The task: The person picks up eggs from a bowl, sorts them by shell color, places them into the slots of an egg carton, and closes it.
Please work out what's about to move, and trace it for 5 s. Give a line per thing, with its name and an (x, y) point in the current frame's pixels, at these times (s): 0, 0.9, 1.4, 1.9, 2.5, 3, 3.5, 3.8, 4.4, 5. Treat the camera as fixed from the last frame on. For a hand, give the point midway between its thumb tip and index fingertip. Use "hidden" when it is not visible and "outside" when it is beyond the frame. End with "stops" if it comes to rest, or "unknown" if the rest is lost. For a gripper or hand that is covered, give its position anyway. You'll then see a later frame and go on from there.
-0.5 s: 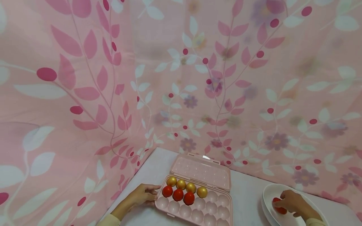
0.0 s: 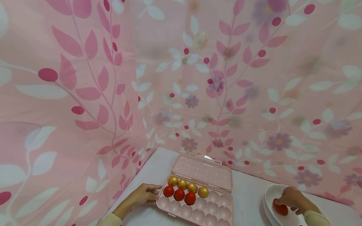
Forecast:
red egg: hidden (281, 208) (278, 202) (275, 195) (257, 183) (233, 184) (216, 188) (211, 191) (204, 198) (202, 202)

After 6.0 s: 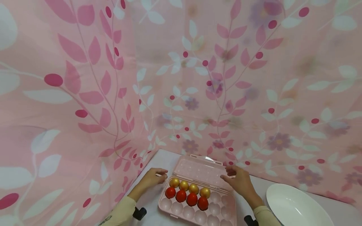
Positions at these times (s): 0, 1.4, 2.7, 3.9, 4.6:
pink egg carton lid: (203, 173) (204, 173) (205, 165) (198, 201) (200, 202)
left hand: (166, 176) (173, 158) (174, 154) (166, 188) (177, 197)
right hand: (222, 174) (234, 179) (235, 173) (230, 214) (215, 219)

